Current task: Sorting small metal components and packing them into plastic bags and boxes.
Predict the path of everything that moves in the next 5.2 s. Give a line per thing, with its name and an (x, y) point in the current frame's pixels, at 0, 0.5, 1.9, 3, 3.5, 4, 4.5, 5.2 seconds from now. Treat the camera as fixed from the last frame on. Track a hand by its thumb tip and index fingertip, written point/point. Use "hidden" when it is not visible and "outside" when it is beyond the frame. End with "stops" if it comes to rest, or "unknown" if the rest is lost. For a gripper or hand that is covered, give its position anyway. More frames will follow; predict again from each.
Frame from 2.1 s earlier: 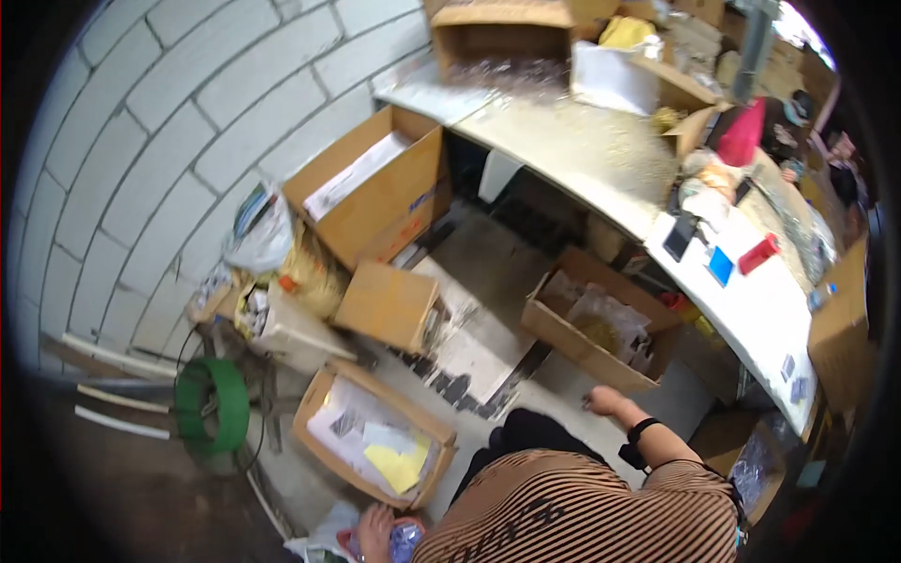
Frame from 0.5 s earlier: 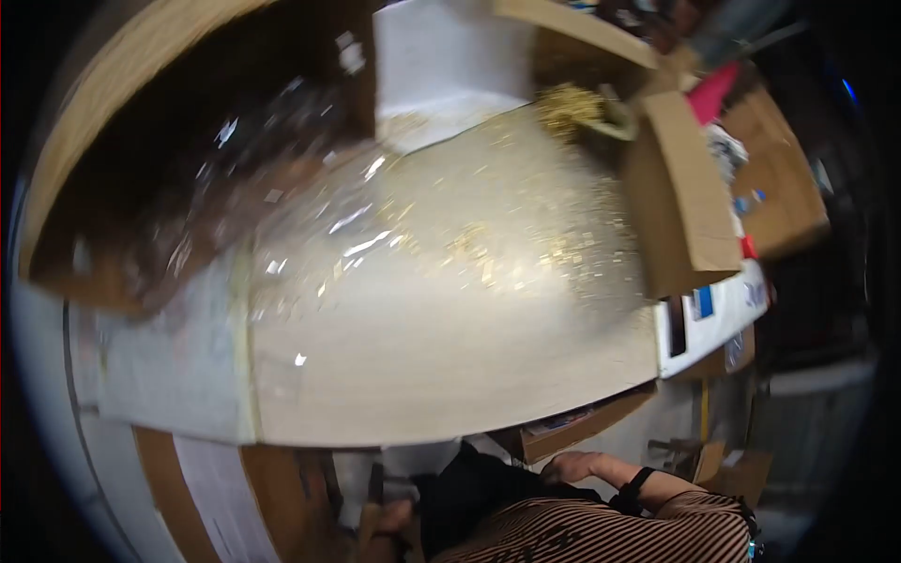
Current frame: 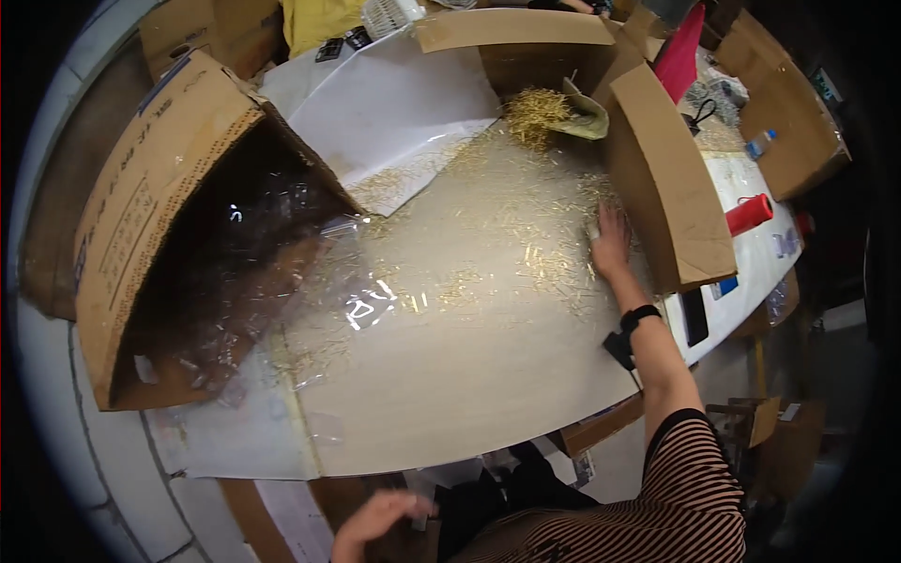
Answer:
loose gold paper clips: (507, 267) (407, 282) (431, 314) (440, 328) (425, 319) (425, 343) (430, 326) (421, 345)
small clear plastic box: hidden hidden hidden hidden (325, 419) (325, 413) (406, 490) (463, 482)
left hand: (409, 498)/(420, 496) (428, 344)/(422, 311) (399, 369)/(378, 327) (404, 385)/(373, 343) (280, 457)/(279, 449) (303, 398)/(298, 402) (388, 484)/(385, 476) (443, 467)/(460, 458)
right hand: (579, 227)/(592, 202) (454, 343)/(438, 322) (530, 203)/(542, 181) (553, 339)/(557, 297) (449, 372)/(452, 337) (455, 394)/(456, 359) (429, 410)/(427, 375) (435, 441)/(438, 413)

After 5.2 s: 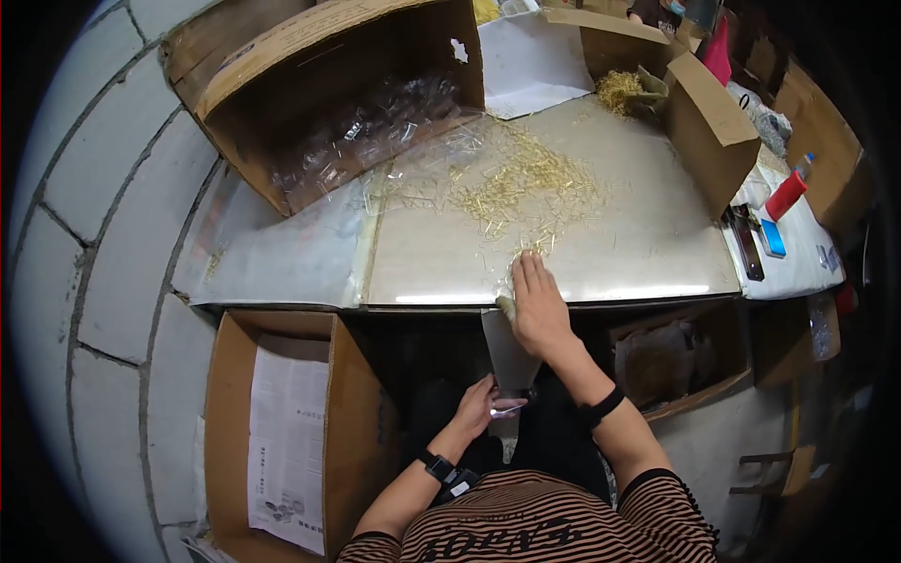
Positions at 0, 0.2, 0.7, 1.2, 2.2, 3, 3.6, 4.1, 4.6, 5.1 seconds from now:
small clear plastic box: (507, 404) (514, 395) (514, 401) (511, 399) (512, 398) (514, 397) (511, 399) (509, 396) (501, 417) (489, 414)
left hand: (492, 374)/(511, 376) (494, 363)/(516, 370) (497, 369)/(519, 378) (493, 367)/(516, 376) (495, 373)/(515, 378) (494, 371)/(514, 376) (488, 374)/(509, 377) (488, 372)/(508, 379) (488, 390)/(502, 392) (471, 387)/(491, 389)
right hand: (507, 297)/(521, 260) (532, 335)/(527, 299) (532, 310)/(522, 282) (542, 315)/(535, 287) (537, 357)/(530, 333) (523, 309)/(527, 285) (521, 300)/(511, 293) (526, 393)/(519, 385) (524, 419)/(501, 403) (511, 420)/(504, 391)

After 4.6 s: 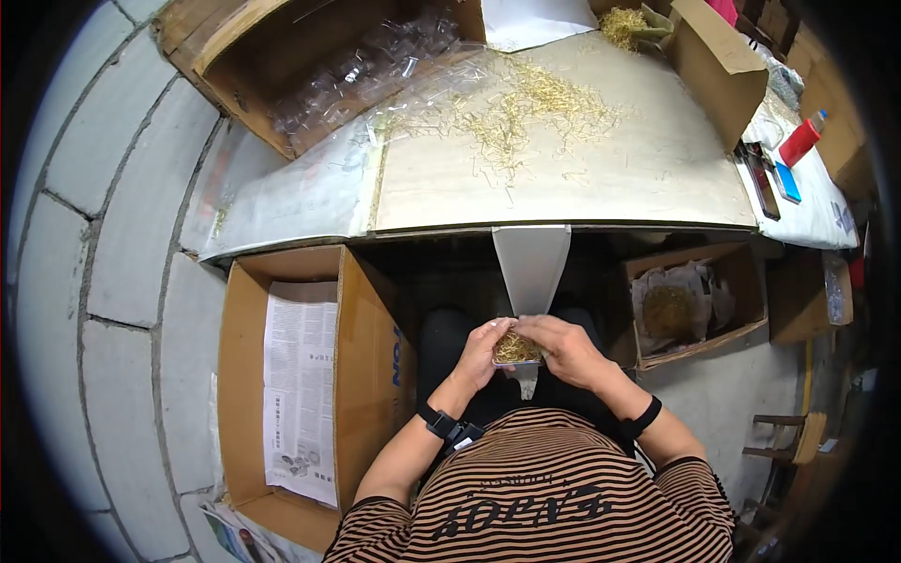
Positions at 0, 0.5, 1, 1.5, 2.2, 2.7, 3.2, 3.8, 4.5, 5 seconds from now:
small clear plastic box: (517, 348) (504, 340) (488, 354) (498, 339) (527, 327) (506, 336) (491, 327) (487, 316) (382, 279) (348, 302)
left hand: (503, 320)/(518, 323) (484, 313)/(506, 316) (476, 341)/(487, 335) (484, 321)/(498, 321) (507, 298)/(525, 300) (499, 306)/(511, 306) (483, 303)/(495, 302) (468, 295)/(488, 294) (352, 265)/(372, 261) (326, 302)/(335, 299)
right hand: (540, 349)/(516, 331) (527, 347)/(518, 314) (532, 302)/(521, 277) (560, 187)/(561, 169) (573, 293)/(556, 264) (516, 358)/(507, 320) (506, 349)/(491, 310) (514, 337)/(495, 305) (457, 262)/(445, 263) (545, 272)/(539, 272)

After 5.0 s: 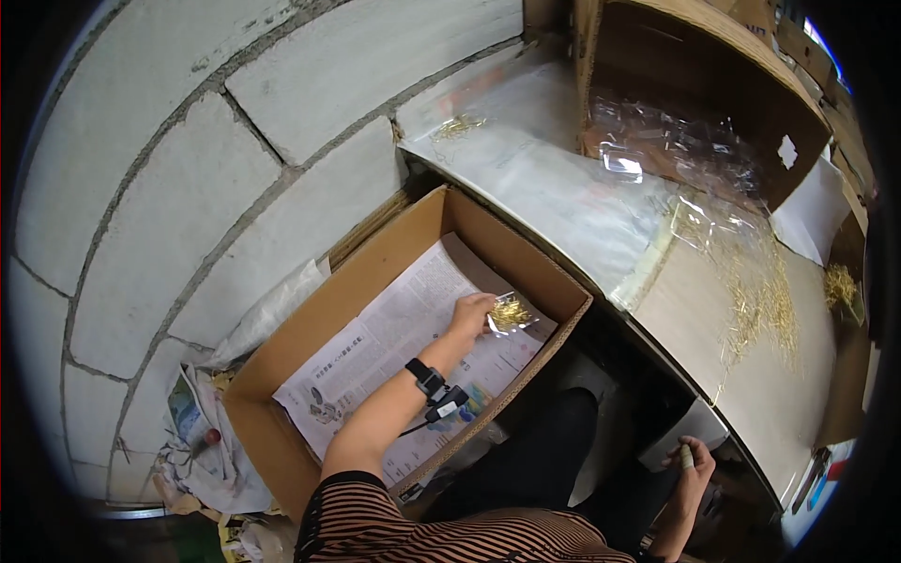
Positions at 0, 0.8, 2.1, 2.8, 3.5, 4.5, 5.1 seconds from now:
loose gold paper clips: (760, 303) (778, 311) (782, 318) (781, 337) (774, 326) (782, 328) (783, 337)
small clear plastic box: hidden hidden (593, 454) (617, 464) (620, 464) stops
left hand: (492, 296)/(499, 299) (654, 222)/(644, 214) (602, 431)/(606, 436) (628, 433)/(636, 445) (627, 436)/(634, 450) (628, 434)/(635, 447) (632, 430)/(639, 445)
right hand: (685, 444)/(680, 439) (749, 343)/(750, 321) (733, 346)/(755, 334) (709, 416)/(730, 399) (745, 384)/(748, 360) (728, 423)/(736, 397) (681, 499)/(691, 476)

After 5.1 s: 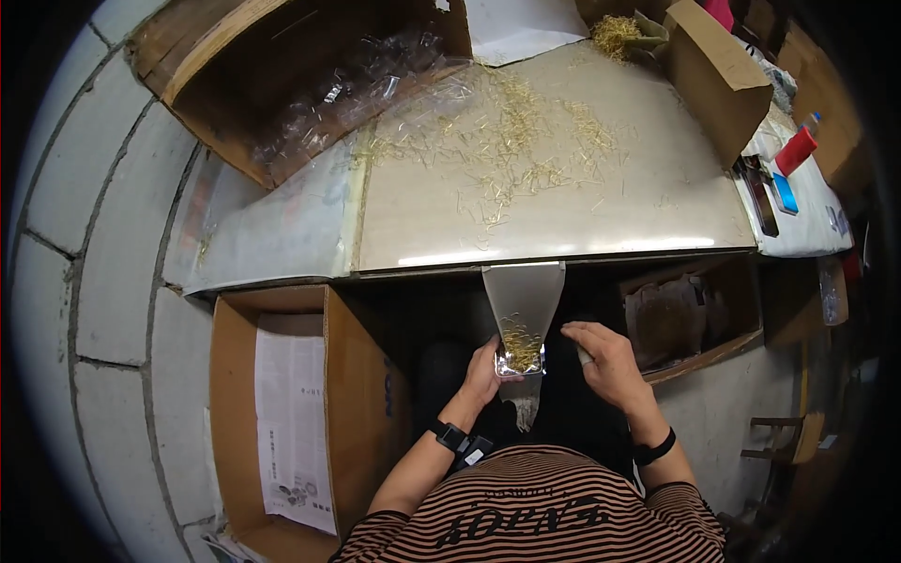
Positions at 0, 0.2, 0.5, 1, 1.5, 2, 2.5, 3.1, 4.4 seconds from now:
small clear plastic box: (520, 360) (519, 362) (513, 374) (511, 383) (506, 363) (509, 361) (512, 361) (516, 363) (510, 358)
left hand: (497, 334)/(522, 336) (494, 337)/(517, 339) (495, 345)/(516, 351) (492, 354)/(514, 356) (490, 343)/(507, 334) (490, 345)/(505, 338) (497, 340)/(515, 336) (495, 334)/(521, 335) (494, 340)/(507, 333)
right hand: (589, 354)/(569, 331) (558, 366)/(541, 334) (522, 383)/(509, 364) (524, 382)/(522, 345) (529, 372)/(515, 344) (556, 339)/(553, 318) (535, 346)/(529, 328) (526, 361)/(518, 339) (539, 330)/(536, 312)

